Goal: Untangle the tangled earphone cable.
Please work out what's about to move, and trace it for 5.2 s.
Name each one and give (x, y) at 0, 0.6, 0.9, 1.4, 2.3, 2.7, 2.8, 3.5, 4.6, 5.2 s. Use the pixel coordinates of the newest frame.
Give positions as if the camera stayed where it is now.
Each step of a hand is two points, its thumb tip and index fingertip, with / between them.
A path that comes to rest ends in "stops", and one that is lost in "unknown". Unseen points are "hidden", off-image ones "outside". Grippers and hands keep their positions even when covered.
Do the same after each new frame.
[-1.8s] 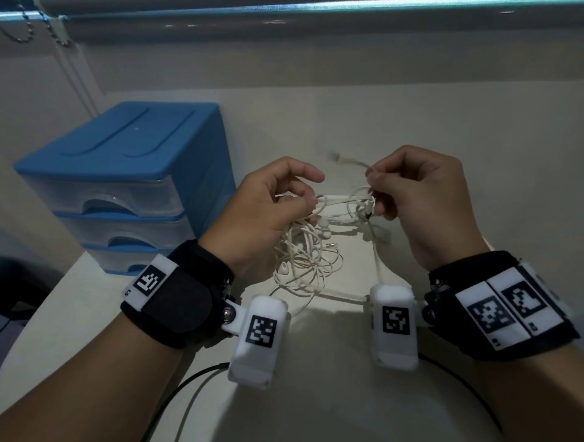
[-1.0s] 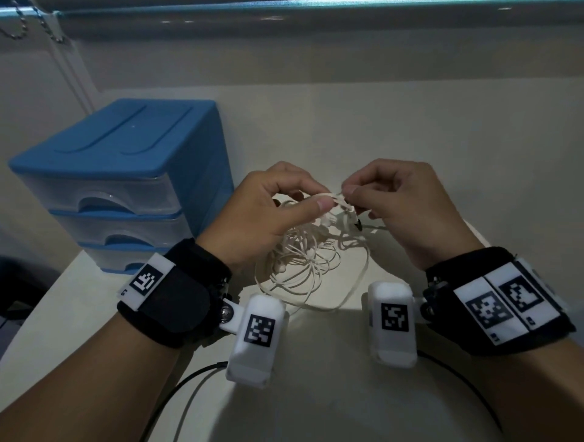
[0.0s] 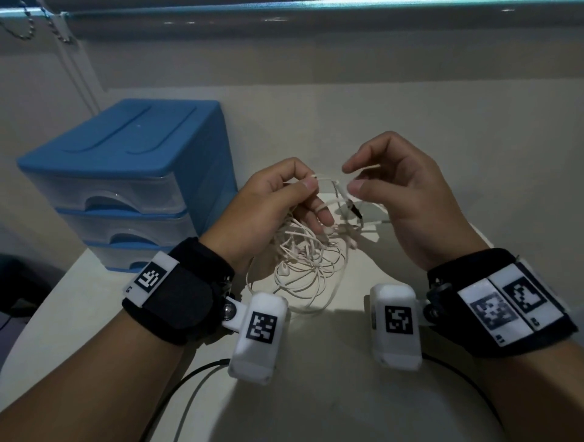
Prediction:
tangled white earphones: (306, 252) (307, 250) (307, 253) (306, 253) (303, 247) (298, 243) (297, 243) (301, 248) stops
white earphones with black splitter: (354, 210) (340, 219) (345, 199) (357, 227) (339, 207) (331, 206) (331, 204) (339, 201) (356, 230) (344, 224)
left hand: (311, 183)/(314, 195) (307, 178)/(312, 189) (301, 174)/(304, 187) (312, 175)/(320, 165) (300, 178)/(309, 179) (293, 171)/(304, 172) (291, 169)/(302, 170) (302, 178)/(311, 179) (314, 192)/(321, 163) (312, 187)/(320, 186)
right hand: (347, 186)/(356, 171) (331, 203)/(331, 183) (362, 160)/(363, 165) (360, 161)/(360, 163) (410, 177)/(404, 190) (364, 235)/(365, 247) (366, 238)/(368, 253) (336, 225)/(335, 221) (352, 176)/(357, 184) (387, 155)/(393, 130)

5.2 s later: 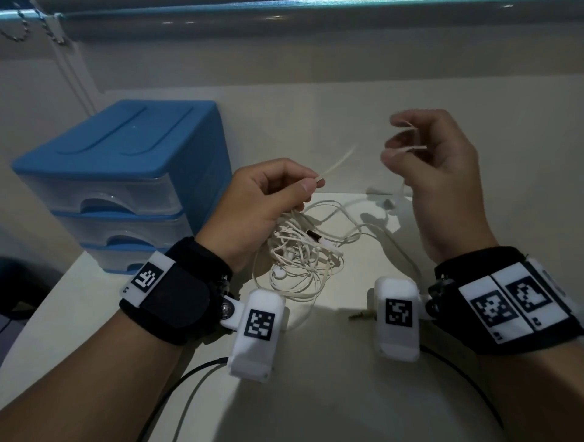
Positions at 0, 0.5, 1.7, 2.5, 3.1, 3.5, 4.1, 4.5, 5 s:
white earphones with black splitter: (342, 223) (345, 218) (366, 157) (366, 161) (350, 167) (346, 174) (364, 195) (433, 186) (443, 222)
left hand: (310, 187)/(317, 185) (312, 186)/(319, 184) (316, 185)/(312, 162) (303, 168)/(311, 180) (295, 157)/(309, 159) (293, 159)/(307, 161) (291, 163)/(303, 154) (295, 181)/(309, 148) (304, 181)/(305, 146)
right hand: (385, 153)/(390, 128) (409, 126)/(392, 150) (382, 137)/(365, 153) (379, 154)/(375, 157) (425, 92)/(433, 175) (402, 48)/(450, 130) (339, 127)/(338, 146) (437, 125)/(427, 137) (407, 158)/(390, 120)

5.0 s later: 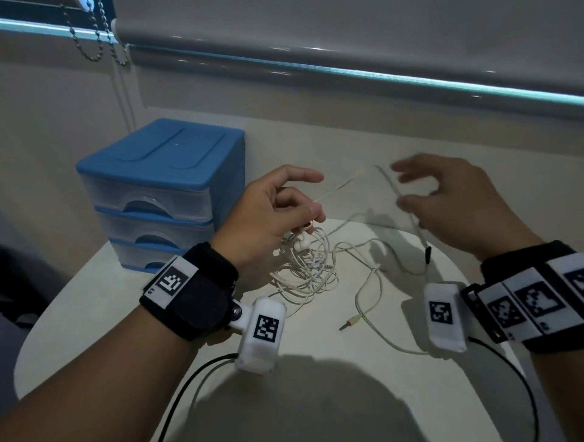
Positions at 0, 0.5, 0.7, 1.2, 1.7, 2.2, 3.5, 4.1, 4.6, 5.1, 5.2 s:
white earphones with black splitter: (427, 253) (421, 265) (421, 265) (422, 264) (377, 259) (376, 262) (371, 251) stops
left hand: (317, 207)/(321, 179) (306, 198)/(319, 187) (296, 200)/(317, 190) (324, 210)/(326, 206) (309, 196)/(318, 207) (315, 198)/(318, 193) (307, 198)/(305, 198) (315, 200)/(311, 202) (319, 199)/(311, 203) (311, 199)/(306, 202) (311, 201)/(307, 204)
right hand: (401, 199)/(390, 167) (342, 193)/(343, 201) (362, 186)/(361, 195) (347, 198)/(345, 208) (324, 205)/(327, 215) (327, 202)/(323, 207) (320, 199)/(321, 194) (330, 200)/(323, 200) (317, 203)/(321, 202) (310, 200)/(314, 200) (309, 199)/(314, 198)

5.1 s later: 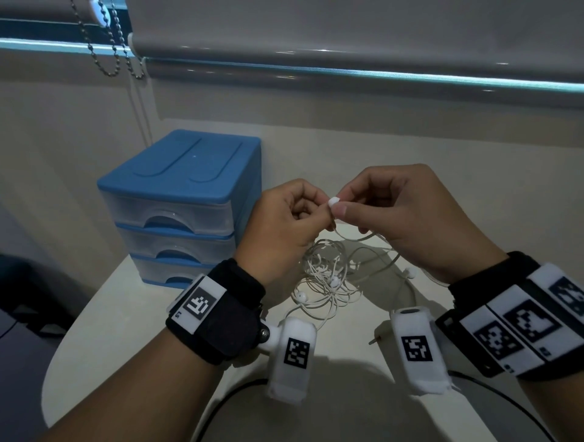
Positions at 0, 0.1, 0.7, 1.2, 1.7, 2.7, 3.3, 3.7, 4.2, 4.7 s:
white earphones with black splitter: (400, 260) (400, 259) (403, 259) (402, 264) (447, 272) (465, 276) (464, 276) (484, 286) (492, 288) (464, 254)
left hand: (333, 207)/(328, 210) (333, 208)/(329, 212) (328, 210)/(330, 215) (326, 209)/(329, 213) (314, 197)/(326, 187) (304, 214)/(328, 208) (334, 198)/(341, 221) (315, 181)/(327, 202) (337, 202)/(350, 221) (329, 195)/(337, 214)
right hand: (334, 209)/(338, 209) (333, 208)/(338, 207) (347, 213)/(348, 206) (334, 217)/(338, 219) (358, 198)/(346, 204) (397, 183)/(395, 195) (391, 156)/(392, 168) (554, 96)/(544, 111) (365, 218)/(343, 159) (472, 97)/(469, 118)

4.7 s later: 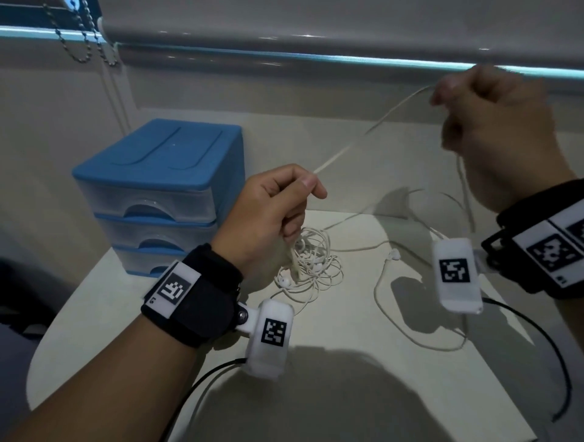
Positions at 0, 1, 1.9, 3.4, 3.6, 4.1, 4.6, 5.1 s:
tangled white earphones: (308, 262) (310, 260) (306, 266) (317, 242) (318, 242) (334, 236) (316, 252) (323, 257)
white earphones with black splitter: (438, 232) (418, 239) (362, 218) (449, 229) stops
left hand: (310, 180)/(319, 199) (321, 209)/(326, 208) (301, 228)/(317, 237) (313, 212)/(320, 209) (313, 211)/(318, 209) (312, 232)/(319, 211) (313, 208)/(314, 222) (316, 233)/(323, 236)
right hand: (444, 81)/(441, 102) (358, 182)/(365, 198) (373, 195)/(372, 206) (340, 218)/(336, 205) (336, 206)/(347, 204) (352, 208)/(354, 206) (341, 227)/(333, 226) (359, 201)/(352, 192)

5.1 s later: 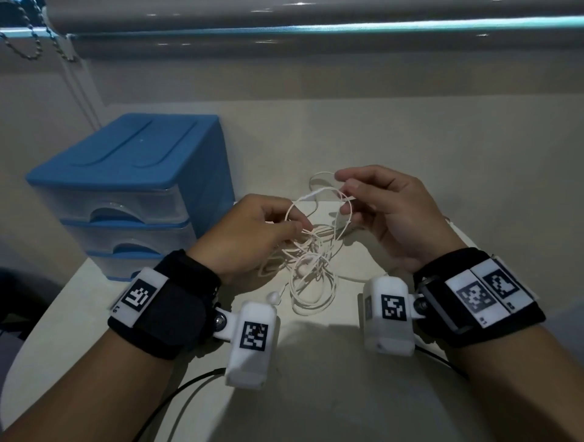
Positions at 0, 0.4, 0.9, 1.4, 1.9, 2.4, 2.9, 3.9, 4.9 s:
tangled white earphones: (312, 252) (300, 244) (286, 234) (289, 227) (292, 237) (308, 234) (295, 243) (312, 243) (317, 252)
left hand: (302, 226)/(311, 229) (289, 201)/(305, 212) (274, 190)/(290, 192) (274, 176)/(288, 176) (279, 186)/(289, 174) (294, 215)/(299, 184) (283, 186)/(278, 160) (286, 176)/(297, 178) (307, 246)/(321, 213)
right hand: (347, 188)/(339, 178) (336, 241)/(321, 228) (328, 250)/(314, 237) (322, 243)/(319, 241) (328, 225)/(320, 222) (338, 217)/(336, 220) (321, 246)/(312, 242) (346, 181)/(341, 195) (353, 195)/(358, 193)

